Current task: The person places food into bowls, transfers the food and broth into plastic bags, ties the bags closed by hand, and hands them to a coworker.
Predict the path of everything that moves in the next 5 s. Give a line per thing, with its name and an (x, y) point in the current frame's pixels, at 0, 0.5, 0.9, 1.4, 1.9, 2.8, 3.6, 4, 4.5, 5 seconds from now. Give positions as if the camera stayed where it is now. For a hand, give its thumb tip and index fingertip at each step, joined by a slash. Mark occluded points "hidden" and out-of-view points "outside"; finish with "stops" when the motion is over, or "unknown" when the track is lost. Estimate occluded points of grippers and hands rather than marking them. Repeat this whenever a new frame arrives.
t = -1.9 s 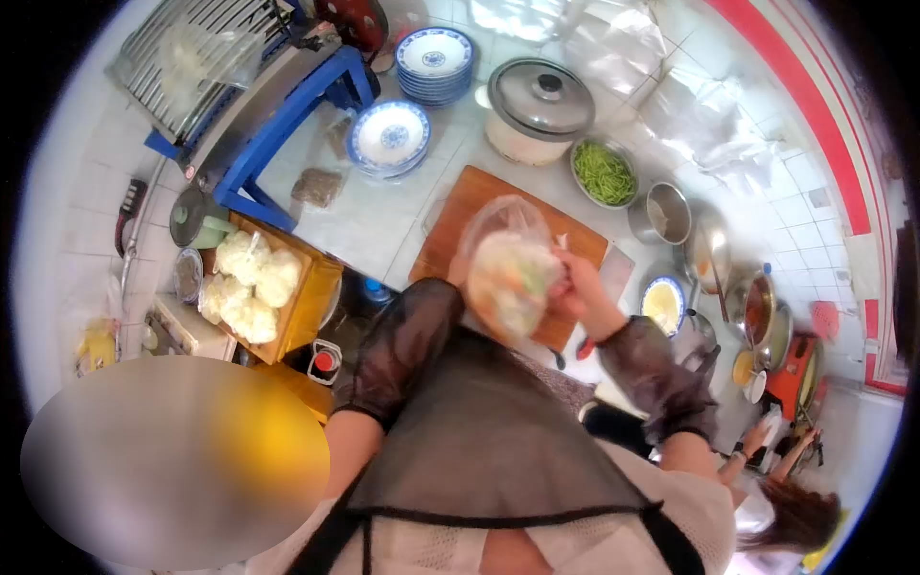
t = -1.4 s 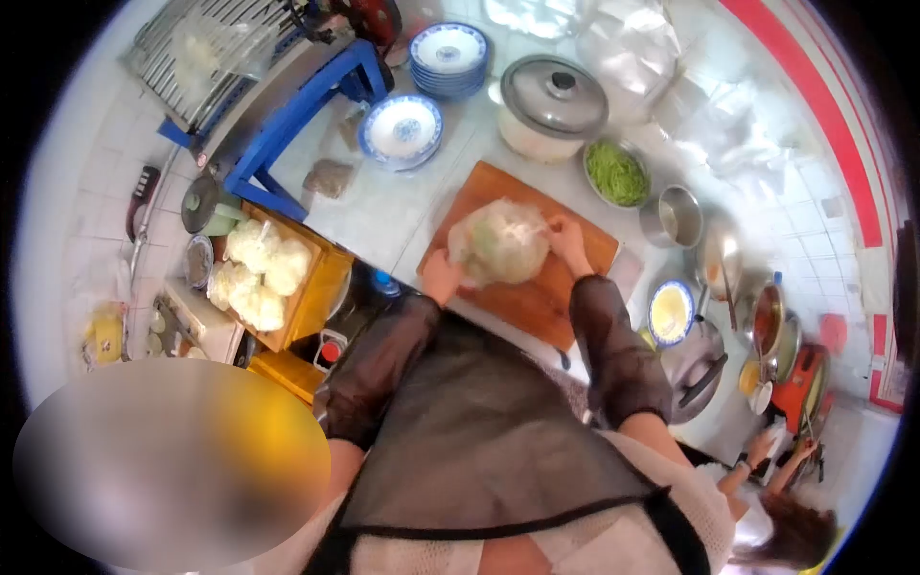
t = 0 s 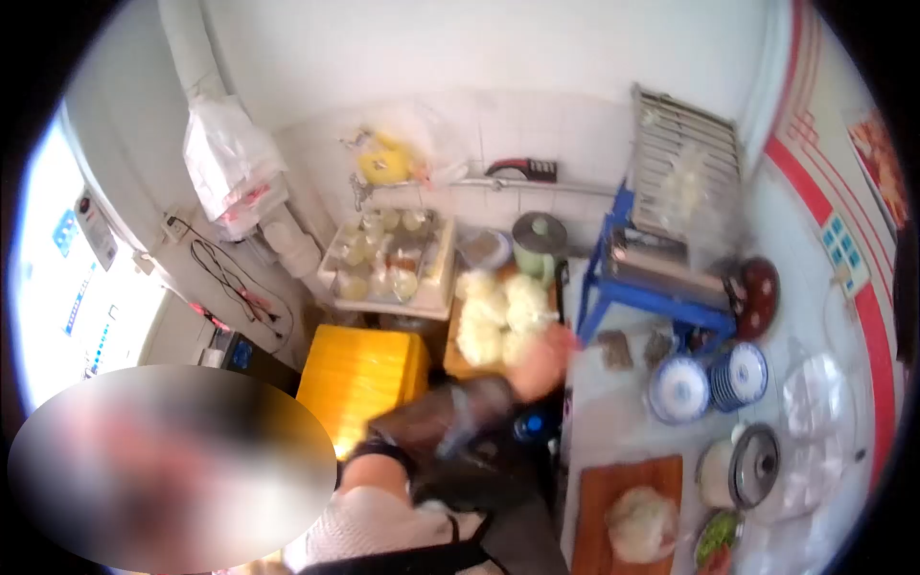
wrapped disposable chopsticks: hidden (365, 143) (360, 135) (346, 122) (597, 367) (651, 519) (661, 528) (657, 531) (660, 530) (662, 524)

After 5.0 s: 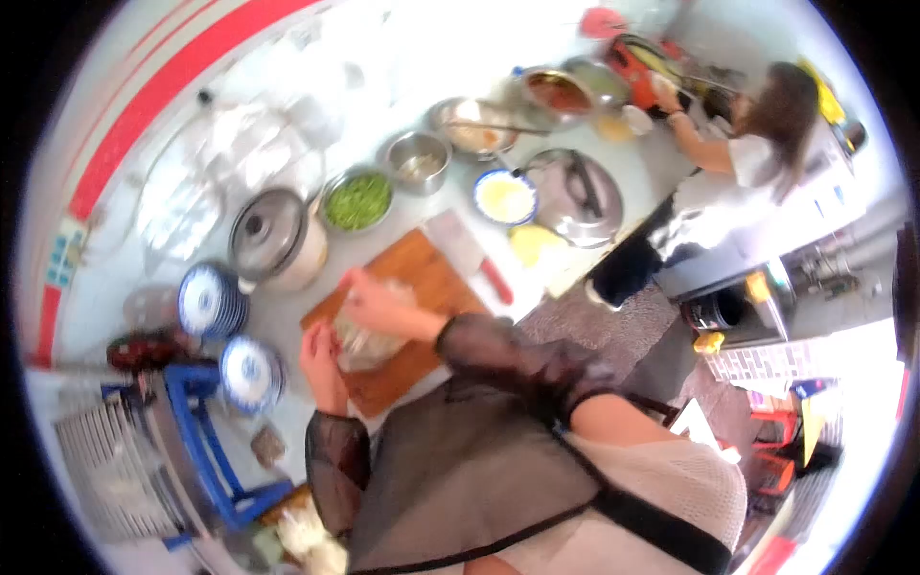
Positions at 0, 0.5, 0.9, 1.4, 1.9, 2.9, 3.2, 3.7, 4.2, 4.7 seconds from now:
clear bag of noodles and vegetables: (367, 335) (367, 311) (356, 323) stops
wrapped disposable chopsticks: (371, 303) (363, 307) (357, 310) (344, 325) stops
small bag of yellow broth: (536, 246) (536, 246) (536, 246) (535, 243) (532, 238) (519, 213) (508, 245) (464, 237) (476, 262) (487, 286)
small bag of yellow broth: (505, 197) (505, 197) (505, 197) (505, 197) (505, 197) (540, 209) hidden hidden hidden hidden
clear plastic carrier bag: hidden hidden hidden hidden hidden hidden hidden (398, 51) (426, 192) (480, 214)
left hand: (327, 330)/(329, 323) (312, 319)/(317, 308) (318, 338)/(301, 326) (537, 262)/(528, 260) (540, 240)/(535, 239) (519, 178)/(519, 176) (490, 193)/(500, 186) (441, 212)/(445, 207) (435, 206)/(440, 202) (464, 227)/(464, 226)
right hand: (353, 303)/(350, 285) (330, 343)/(325, 326) (451, 319)/(444, 304) (563, 253)/(559, 242) (557, 234)/(547, 222) (523, 165)/(522, 165) (513, 189)/(515, 185) (412, 67)/(401, 65) (479, 184)/(476, 183) (505, 176)/(496, 179)

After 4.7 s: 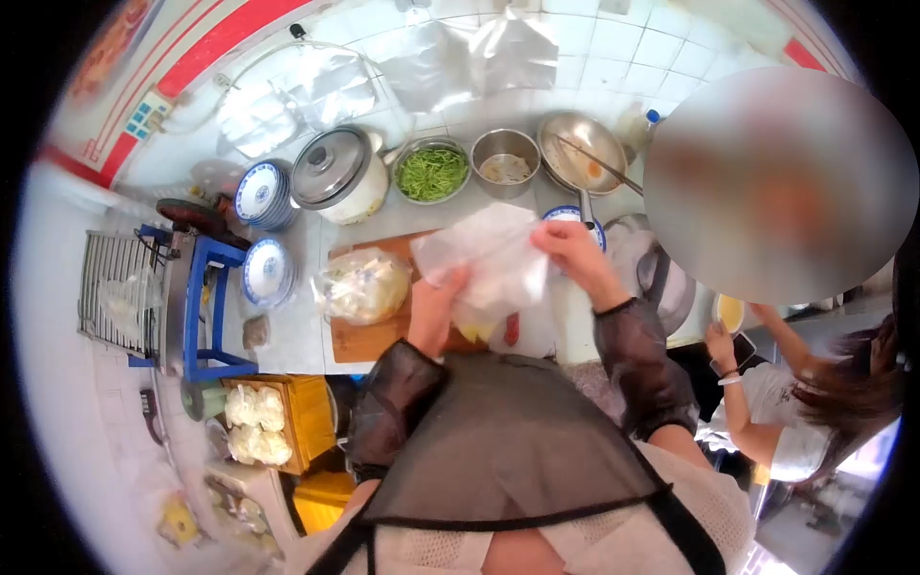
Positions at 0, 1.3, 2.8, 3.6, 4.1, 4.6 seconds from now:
small bag of yellow broth: (473, 328) hidden (439, 337) (445, 302) (461, 315) (457, 314)
clear plastic carrier bag: (489, 263) (403, 297) (509, 238) (495, 282) (485, 312) (465, 308)
left hand: (463, 269)/(468, 266) (390, 303)/(393, 300) (431, 311)/(440, 319) (426, 244)/(432, 248) (442, 290)/(445, 294) (433, 298)/(444, 299)
right hand: (537, 236)/(530, 234) (427, 320)/(434, 310) (534, 199)/(531, 212) (457, 285)/(450, 268) (505, 299)/(502, 292) (484, 284)/(479, 272)

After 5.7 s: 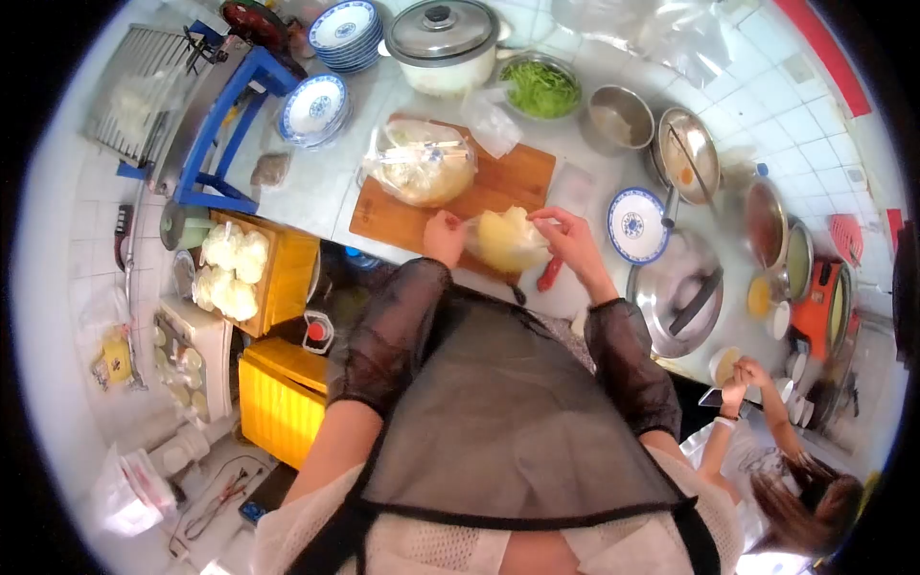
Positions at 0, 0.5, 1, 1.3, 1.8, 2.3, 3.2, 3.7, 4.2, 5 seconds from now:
small bag of yellow broth: (506, 241) (518, 226) (544, 239) (570, 251) (642, 311) (653, 318) (655, 328) (639, 317) (624, 307) (631, 319)
clear plastic carrier bag: (502, 239) (516, 226) (531, 232) (555, 242) (638, 305) (653, 311) (661, 325) (649, 306) (628, 300) (635, 314)
left hand: (458, 223)/(454, 222) (484, 216)/(483, 212) (497, 218)/(480, 204) (495, 213)/(485, 208) (619, 245)/(617, 251) (647, 262)/(648, 246) (689, 307)/(687, 299) (649, 306)/(651, 302) (614, 286)/(612, 259) (638, 299)/(652, 287)
right hand: (540, 224)/(534, 220) (558, 216)/(550, 207) (570, 217)/(565, 208) (614, 248)/(611, 233) (677, 330)/(679, 322) (692, 338)/(689, 332) (671, 329)/(683, 324) (648, 311)/(659, 303) (654, 308)/(638, 315) (649, 304)/(638, 307)

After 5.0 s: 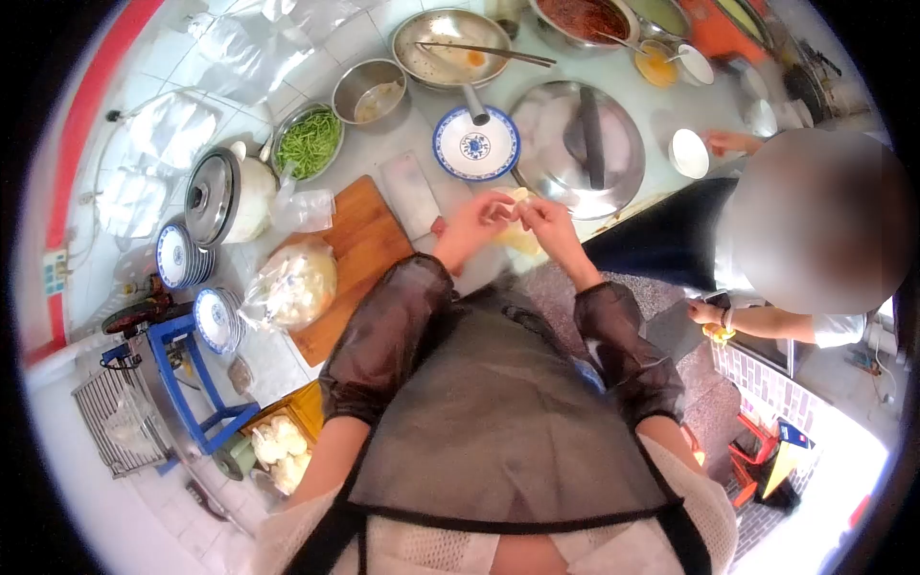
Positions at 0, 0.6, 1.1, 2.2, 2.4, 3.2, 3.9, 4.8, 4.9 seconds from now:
clear bag of noodles and vegetables: (292, 285) (292, 285) (292, 285) (292, 285) (292, 285) (292, 285) (293, 297) (501, 299) (557, 284)
wrapped disposable chopsticks: (283, 280) (283, 280) (283, 280) (283, 280) (283, 280) (280, 293) (277, 304) (431, 334) (511, 311)
small bag of yellow broth: (519, 237) (516, 233) (518, 227) (514, 250) (495, 260) (364, 327) (345, 461) (315, 483) (373, 437)
clear plastic carrier bag: (517, 230) (515, 227) (512, 224) (511, 245) (492, 253) (352, 313) (342, 462) (309, 480) (368, 433)
left hand: (505, 217)/(509, 192) (499, 213)/(497, 208) (480, 213)/(475, 212) (506, 204)/(503, 180) (485, 203)/(478, 171) (287, 276)/(273, 268) (325, 469)/(333, 466) (272, 478)/(276, 456) (320, 422)/(325, 408)
right hand: (520, 209)/(518, 220) (524, 207)/(530, 209) (550, 192)/(548, 181) (554, 204)/(527, 184) (483, 244)/(489, 180) (289, 247)/(266, 221) (260, 299)/(264, 295) (436, 368)/(421, 369) (552, 346)/(536, 341)

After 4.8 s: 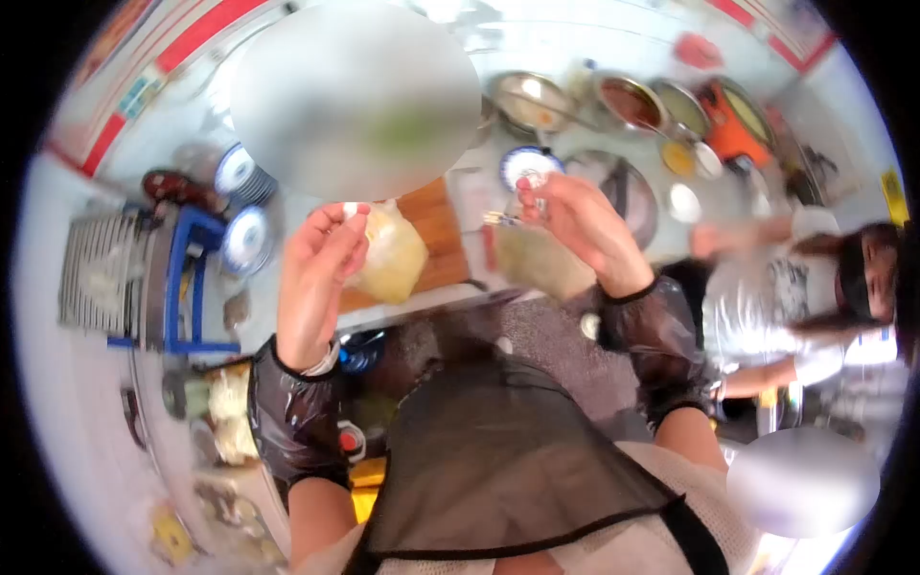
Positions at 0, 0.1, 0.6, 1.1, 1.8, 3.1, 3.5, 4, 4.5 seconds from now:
clear bag of noodles and vegetables: (543, 259) (586, 267) (636, 305) (633, 356) (680, 367) hidden (723, 411) hidden hidden
wrapped disposable chopsticks: (510, 220) (571, 225) (666, 280) (676, 338) (737, 365) (594, 332) (599, 341) (722, 463) hidden
small bag of yellow broth: (387, 259) (446, 247) (594, 259) (625, 297) (695, 310) hidden (742, 419) stops
clear plastic carrier bag: (384, 252) (443, 241) (596, 255) (628, 294) (695, 309) hidden (742, 419) stops
left hand: (360, 219)/(368, 215) (435, 198)/(437, 201) (658, 219)/(659, 227) (695, 274)/(694, 280) (748, 366)/(759, 356) (585, 343)/(577, 345) (589, 352)/(582, 353) (688, 463)/(690, 460) (739, 359)/(734, 358)
right hand: (543, 183)/(530, 185) (609, 201)/(599, 199) (709, 280)/(699, 277) (715, 342)/(706, 341) (754, 379)/(754, 371) (576, 361)/(580, 360) (593, 368)/(589, 369) (712, 462)/(705, 464) (746, 448)/(742, 450)

